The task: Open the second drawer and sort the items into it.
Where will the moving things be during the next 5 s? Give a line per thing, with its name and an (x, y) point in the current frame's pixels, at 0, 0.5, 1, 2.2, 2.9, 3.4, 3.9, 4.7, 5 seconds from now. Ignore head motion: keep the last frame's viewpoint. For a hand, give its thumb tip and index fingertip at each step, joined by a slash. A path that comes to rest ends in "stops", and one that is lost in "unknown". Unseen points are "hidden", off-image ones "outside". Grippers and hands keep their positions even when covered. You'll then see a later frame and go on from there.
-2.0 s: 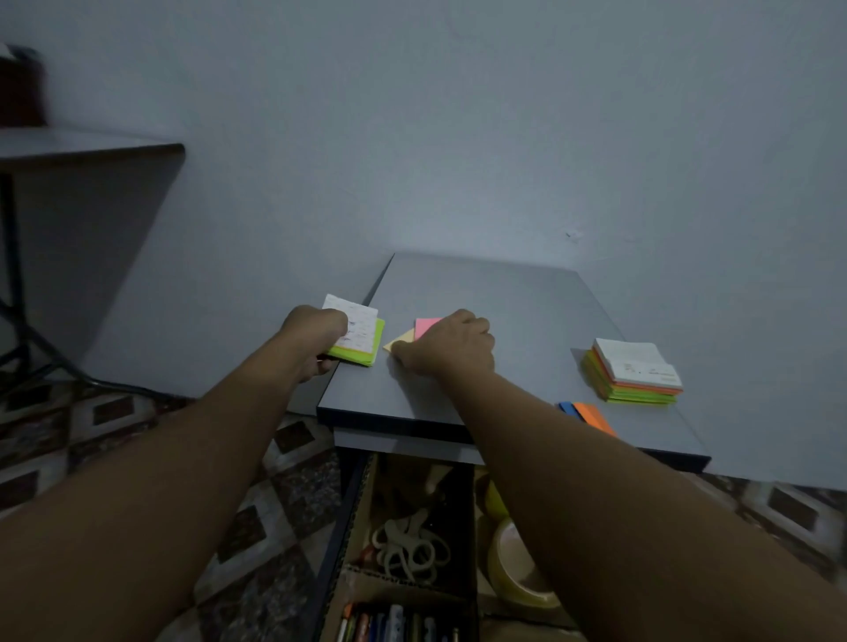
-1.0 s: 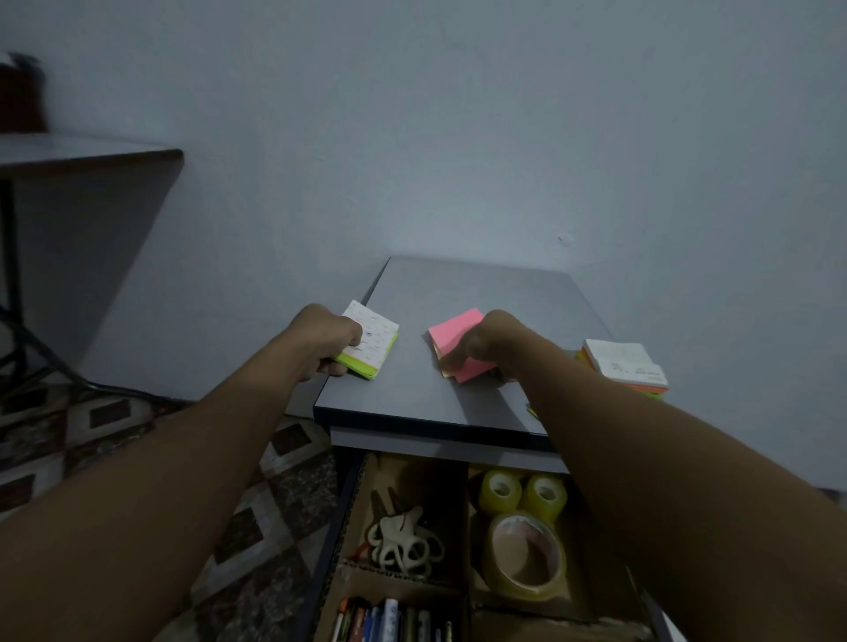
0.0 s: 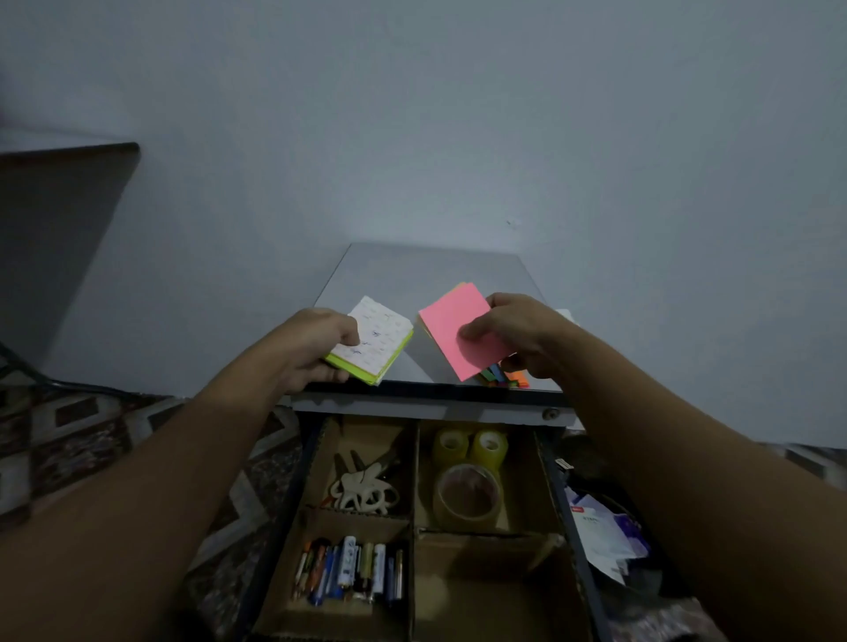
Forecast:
green sticky note pad with scribbled white top sheet: (372, 339) (450, 492) (520, 610) (511, 621) hidden hidden hidden hidden hidden
pink sticky note pad: (464, 331) (504, 395) (522, 423) (517, 462) (495, 602) (486, 608) (496, 617) (491, 604) (491, 604)
left hand: (353, 342)/(360, 337) (426, 477)/(442, 462) (493, 601)/(524, 587) (471, 574)/(471, 596) (415, 489)/(431, 497) (415, 486)/(430, 495) (409, 487)/(429, 494) (478, 371)/(483, 384) (496, 315)/(498, 324)
right hand: (465, 335)/(467, 324) (505, 407)/(506, 387) (528, 439)/(531, 419) (525, 462)/(520, 449) (506, 601)/(490, 590) (486, 573)/(480, 559) (466, 624)/(458, 607) (526, 465)/(512, 475) (583, 328)/(570, 336)

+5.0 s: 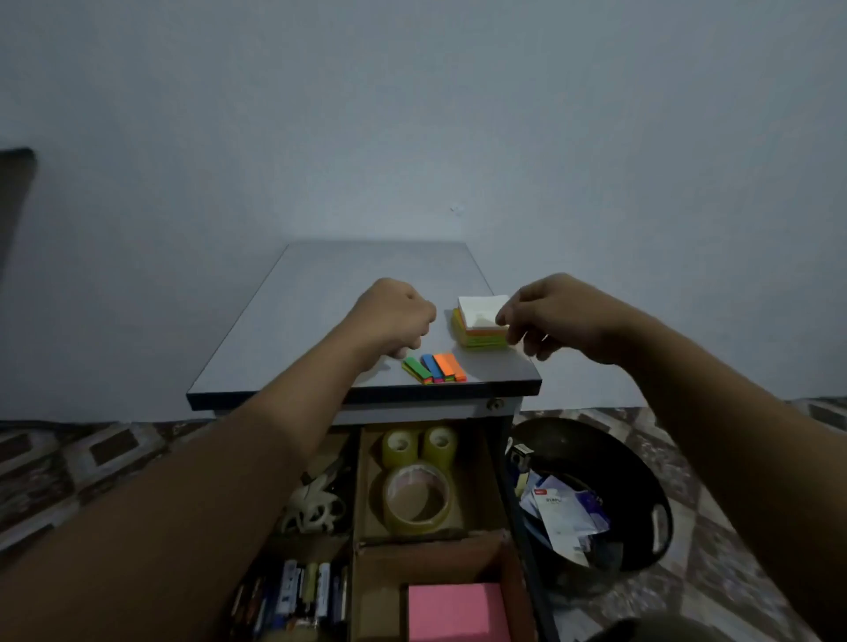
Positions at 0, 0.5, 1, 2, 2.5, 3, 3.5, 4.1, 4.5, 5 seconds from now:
lime green sticky note pad: (482, 340) (482, 340) (482, 340) (487, 330) (475, 325) (454, 309) (419, 337) (449, 586) (469, 618) (489, 623)
white-topped orange and yellow note pad stack: (484, 314) (488, 316) (489, 317) (522, 315) (512, 310) (503, 302) (516, 310) (503, 346) (491, 360) (482, 370)
left hand: (425, 312)/(429, 322) (459, 333)/(457, 336) (463, 329)/(462, 335) (463, 326)/(463, 321) (463, 313)/(467, 314) (438, 300)/(448, 305) (400, 326)/(407, 327) (445, 549)/(460, 548) (463, 596)/(487, 582) (480, 586)/(466, 578)
right hand: (514, 318)/(503, 328) (498, 312)/(508, 321) (494, 317)/(504, 320) (529, 313)/(532, 310) (520, 313)/(517, 307) (511, 310)/(505, 304) (523, 321)/(518, 310) (513, 355)/(508, 337) (501, 365)/(493, 339) (492, 371)/(481, 346)

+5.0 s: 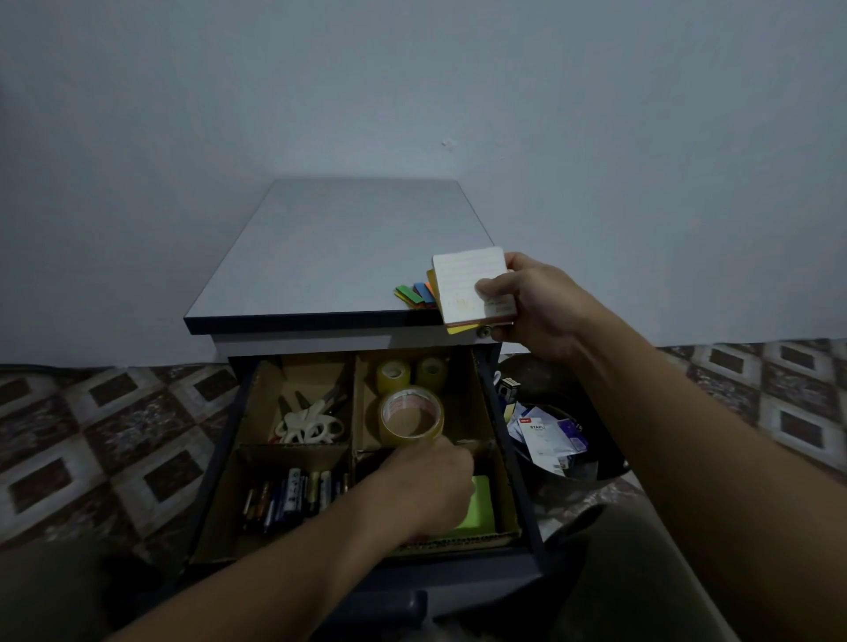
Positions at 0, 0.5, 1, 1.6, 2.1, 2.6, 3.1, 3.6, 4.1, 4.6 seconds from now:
white-topped orange and yellow note pad stack: (472, 287) (469, 303) (456, 344) (461, 497) (452, 510) (457, 525) (458, 529) (464, 506) stops
left hand: (467, 480)/(455, 476) (421, 496)/(446, 481) (382, 416)/(384, 427) (359, 414)/(366, 395) (360, 416)/(365, 396) (361, 417)/(368, 399) (362, 418)/(369, 398) (361, 414)/(367, 395) (374, 373)/(369, 385) (407, 304)/(398, 279)
right hand: (482, 289)/(472, 266) (475, 305)/(467, 280) (462, 344)/(445, 318) (460, 487)/(435, 473) (456, 499)/(445, 473) (413, 517)/(406, 517) (425, 524)/(423, 514) (427, 496)/(410, 495) (414, 392)/(409, 405) (468, 292)/(462, 275)

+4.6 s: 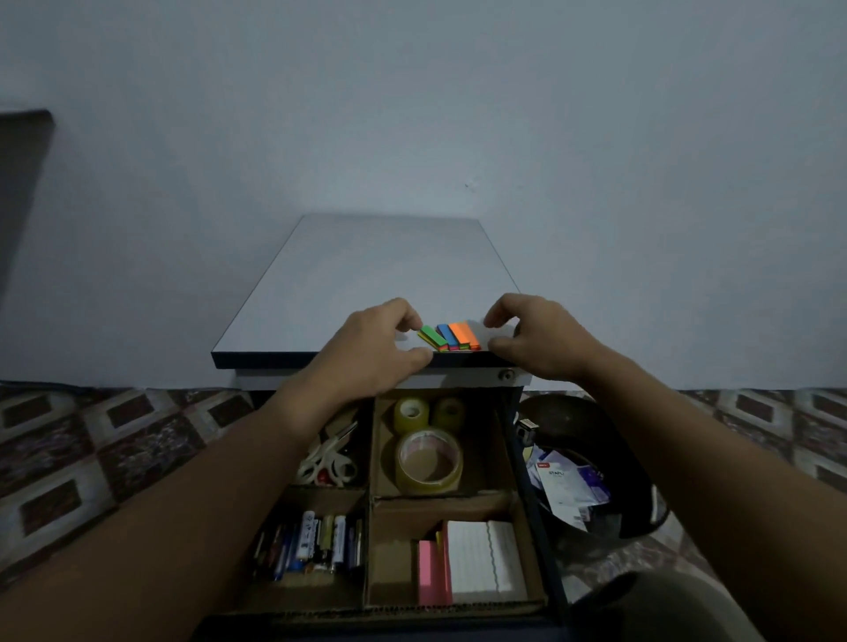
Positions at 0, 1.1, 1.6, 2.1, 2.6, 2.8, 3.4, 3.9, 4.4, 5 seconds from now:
green-topped page flag pad: (433, 338) (429, 337) (426, 338) (422, 336) (421, 330) (420, 328) (415, 330) (420, 336) (405, 327) (405, 330)
left hand: (431, 350)/(423, 324) (439, 350)/(435, 306) (438, 352)/(433, 305) (427, 348)/(428, 308) (436, 337)/(405, 338) (427, 338)/(401, 332) (408, 326)/(401, 333) (409, 333)/(400, 338) (392, 327)/(395, 328) (393, 325)/(396, 331)
right hand: (492, 338)/(486, 320) (470, 351)/(456, 312) (472, 334)/(468, 307) (472, 341)/(469, 315) (472, 330)/(479, 314) (478, 328)/(485, 315) (475, 320)/(480, 323) (468, 331)/(482, 329) (472, 323)/(480, 320) (481, 319)/(482, 320)

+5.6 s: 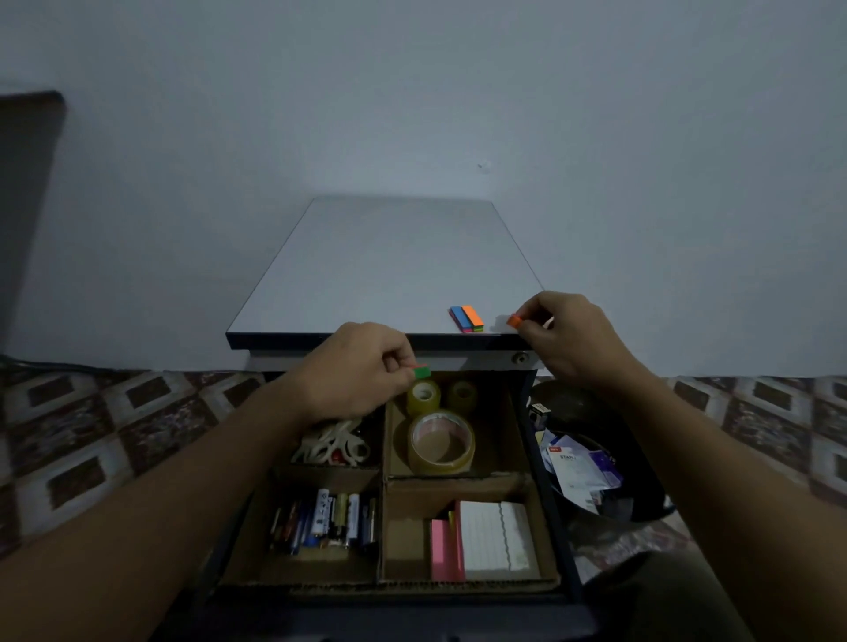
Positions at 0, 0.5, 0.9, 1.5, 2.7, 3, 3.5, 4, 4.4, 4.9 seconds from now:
green-topped page flag pad: (421, 373) (437, 502) (410, 458) (371, 435) (372, 435) (372, 432) (372, 432) (378, 436) (402, 455) (405, 502)
orange page flag pad: (515, 320) (491, 391) (456, 463) hidden hidden (398, 537) (400, 533) (398, 525) stops
left hand: (413, 371)/(416, 375) (436, 495)/(431, 507) (405, 453)/(405, 463) (362, 438)/(365, 444) (365, 436)/(365, 440) (366, 436)/(366, 440) (364, 436)/(365, 440) (373, 441)/(373, 443) (397, 455)/(397, 458) (393, 446)/(395, 445)
right hand: (520, 315)/(515, 316) (491, 386)/(488, 390) (455, 459)/(450, 465) (400, 526)/(407, 517) (398, 516)/(410, 516) (419, 534)/(398, 541) (434, 551)/(426, 554) (425, 534)/(399, 538) (425, 449)/(420, 445) (424, 487)/(424, 491)

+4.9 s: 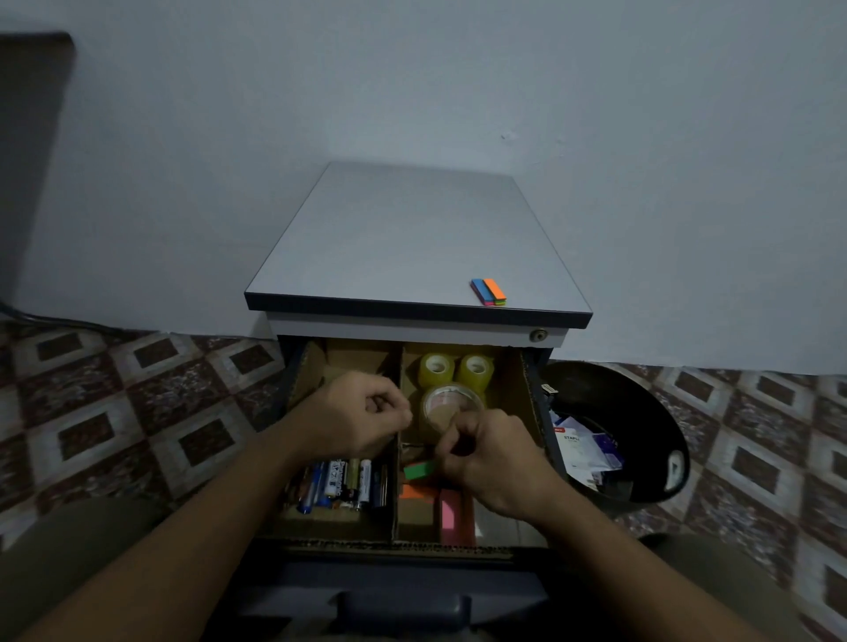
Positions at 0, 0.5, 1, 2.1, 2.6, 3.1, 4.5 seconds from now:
green-topped page flag pad: (418, 470) (412, 510) hidden (409, 521) hidden hidden (413, 516)
left hand: (408, 416)/(410, 414) (383, 408)/(383, 418) (384, 412)/(385, 422) (387, 414)/(387, 425) (387, 415)/(385, 429) stops
right hand: (437, 457)/(439, 460) (433, 494)/(428, 497) (427, 484)/(421, 477) (425, 503)/(406, 508) (430, 509)/(421, 517) (424, 505)/(398, 523) (430, 486)/(412, 509)

